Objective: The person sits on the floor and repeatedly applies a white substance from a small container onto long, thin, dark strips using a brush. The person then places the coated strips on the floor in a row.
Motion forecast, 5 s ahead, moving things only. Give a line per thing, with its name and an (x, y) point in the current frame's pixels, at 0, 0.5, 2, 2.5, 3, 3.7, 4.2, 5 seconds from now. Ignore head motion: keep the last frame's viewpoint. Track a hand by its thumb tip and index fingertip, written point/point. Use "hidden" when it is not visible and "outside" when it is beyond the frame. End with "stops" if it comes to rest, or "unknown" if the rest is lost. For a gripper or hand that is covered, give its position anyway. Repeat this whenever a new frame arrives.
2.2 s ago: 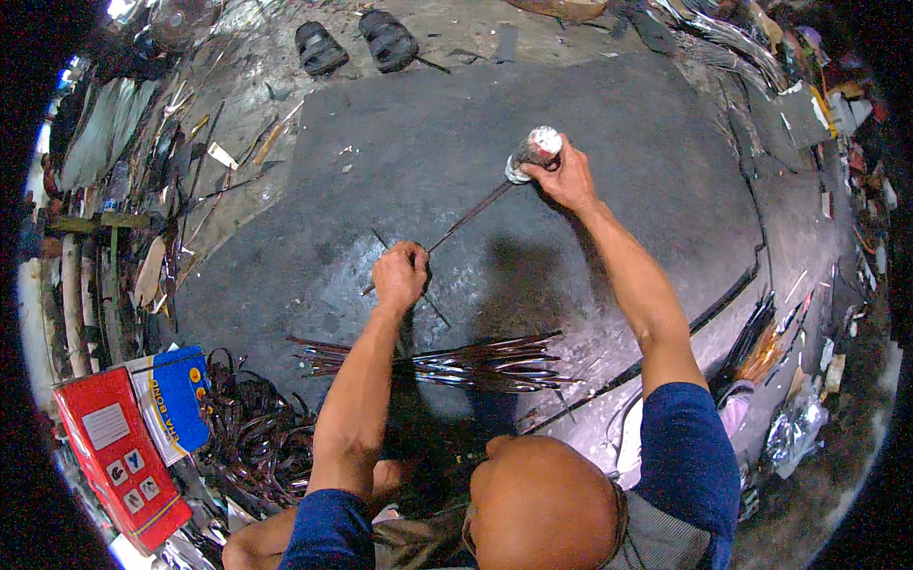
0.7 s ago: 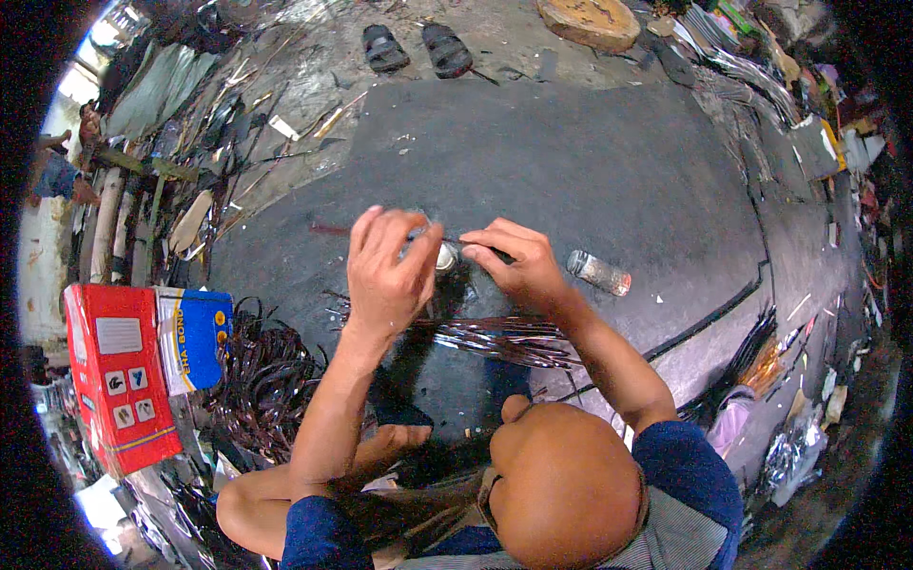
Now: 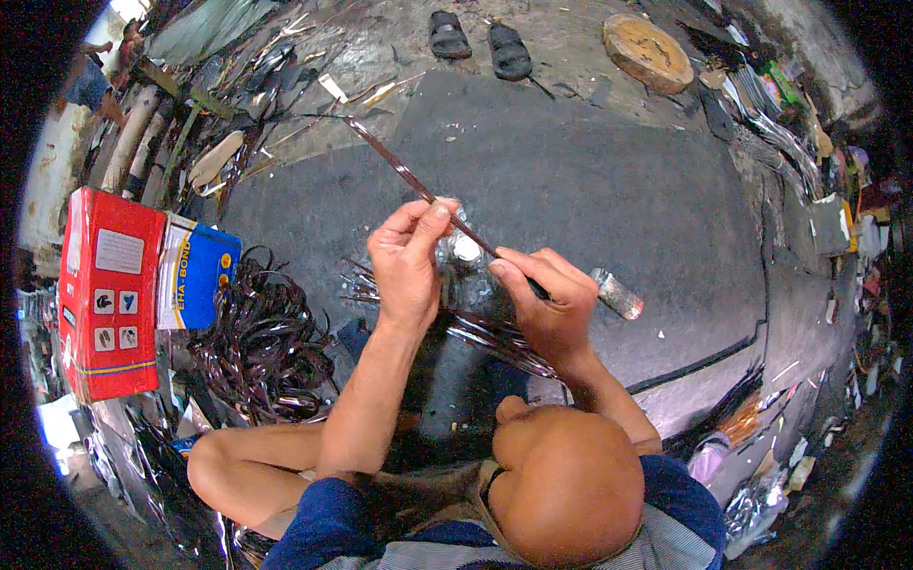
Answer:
small crusted plastic bottle with red label: (618, 294) (618, 294) (618, 294) (618, 294) (618, 294) (583, 297) (452, 230) (98, 291)
single thin dark brown strip: (445, 211) (431, 234) hidden hidden hidden hidden hidden hidden
bundle of straight dark brown strips: (468, 326) (468, 326) (455, 322) (469, 312) (792, 333) (754, 300) stops
left hand: (437, 207)/(444, 203) (368, 193)/(374, 188) (437, 325)/(443, 338) (433, 248)/(433, 256) (590, 303)/(586, 291) (534, 298)/(533, 298) (473, 189)/(465, 210) (42, 250)/(81, 183)
right hand: (503, 266)/(506, 253) (510, 292)/(516, 281) (477, 349)/(489, 319) (523, 370)/(527, 357) (818, 282)/(814, 282) (566, 316)/(588, 302) (628, 496)/(631, 499) (564, 364)/(569, 360)

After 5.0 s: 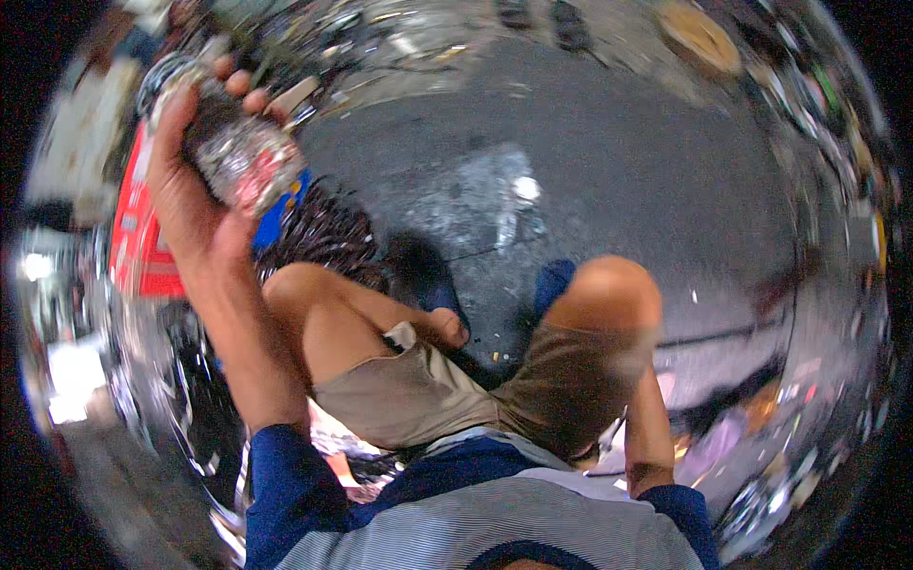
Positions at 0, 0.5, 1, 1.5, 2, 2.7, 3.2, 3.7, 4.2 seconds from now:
small crusted plastic bottle with red label: (225, 142) (316, 50) (346, 61) (435, 70) (434, 103) (440, 13) (564, 87) (655, 203) (583, 109)
left hand: (194, 84)/(245, 50) (310, 38)/(317, 53) (319, 22)/(358, 14) (407, 27)/(467, 20) (415, 48)/(451, 55) (463, 28)/(430, 15) (626, 33)/(613, 48) (696, 213)/(672, 182) (634, 72)/(616, 102)
right hand: (605, 312)/(610, 310) (443, 7)/(433, 0) outside (491, 10)/outside (474, 31)/(484, 30) (497, 9)/(498, 28) (692, 92)/(696, 103) (715, 259)/(709, 268) (536, 496)/(533, 498)

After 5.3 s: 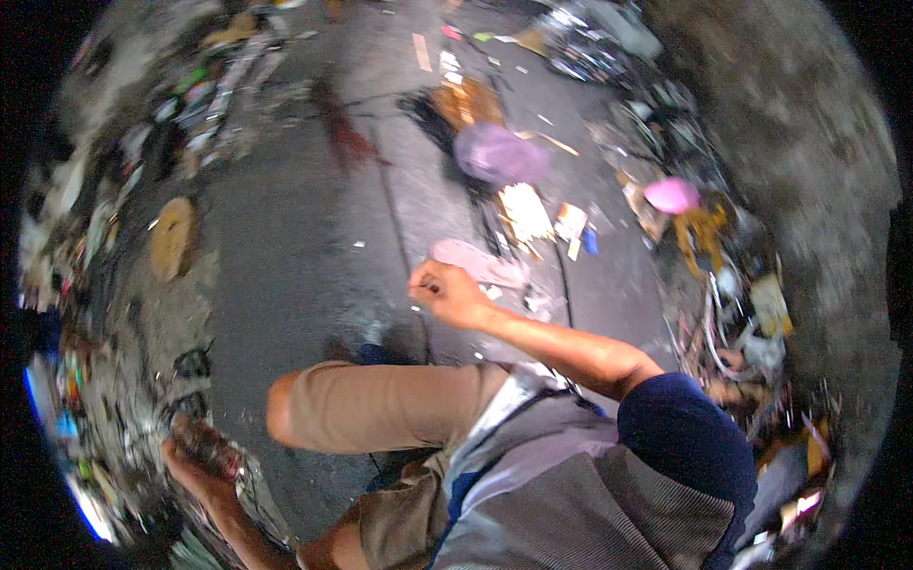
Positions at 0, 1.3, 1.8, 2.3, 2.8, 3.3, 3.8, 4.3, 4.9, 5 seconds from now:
small crusted plastic bottle with red label: (204, 446) (232, 463) (226, 464) (226, 466) (231, 468) (231, 457) (229, 459) (211, 446) stops
left hand: (165, 430)/(184, 416) (197, 458)/(218, 449) (203, 460)/(213, 451) (203, 459)/(219, 455) (209, 460)/(220, 458) (209, 451)/(221, 448) (208, 452)/(215, 453) (195, 443)/(198, 448) (187, 452)/(200, 443) (189, 452)/(201, 443)
right hand: (415, 296)/(416, 289) (199, 454)/(196, 446) (194, 454)/(189, 447) (197, 451)/(192, 448) (204, 451)/(199, 445) (207, 442)/(199, 436) (208, 437)/(201, 430) (191, 420)/(185, 415) (184, 440)/(177, 434) (184, 436)/(179, 429)

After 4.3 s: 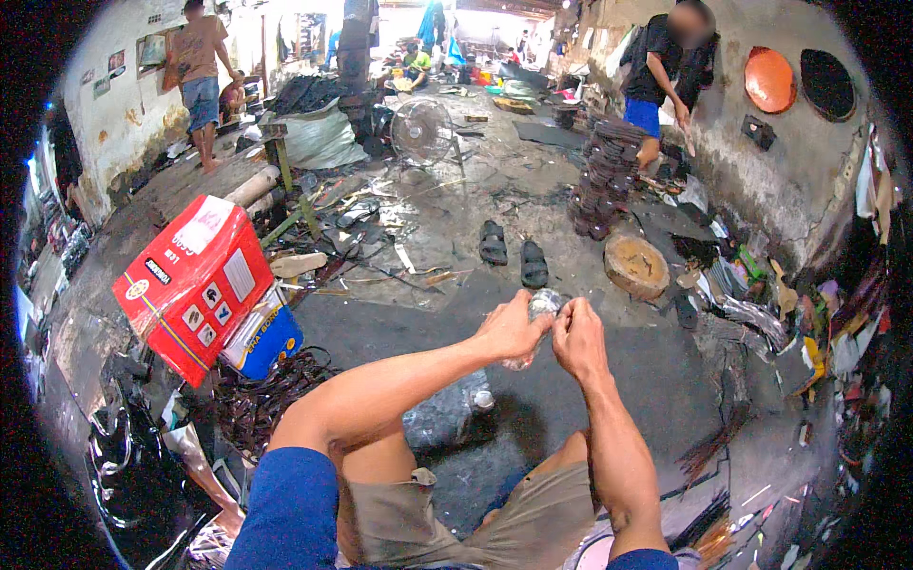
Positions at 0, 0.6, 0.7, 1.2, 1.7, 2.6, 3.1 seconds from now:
small crusted plastic bottle with red label: (532, 328) (529, 325) (528, 328) (525, 327) (513, 327) (474, 246) (480, 239)
left hand: (549, 318)/(528, 305) (539, 300)/(530, 308) (538, 302)/(530, 309) (541, 304)/(532, 312) (532, 306)/(513, 308) (469, 210)/(461, 222) (490, 206)/(458, 220)
right hand: (562, 316)/(568, 311) (556, 307)/(559, 298) (558, 307)/(561, 301) (559, 305)/(560, 307) (545, 301)/(548, 303) (556, 292)/(568, 300) (542, 303)/(547, 305)

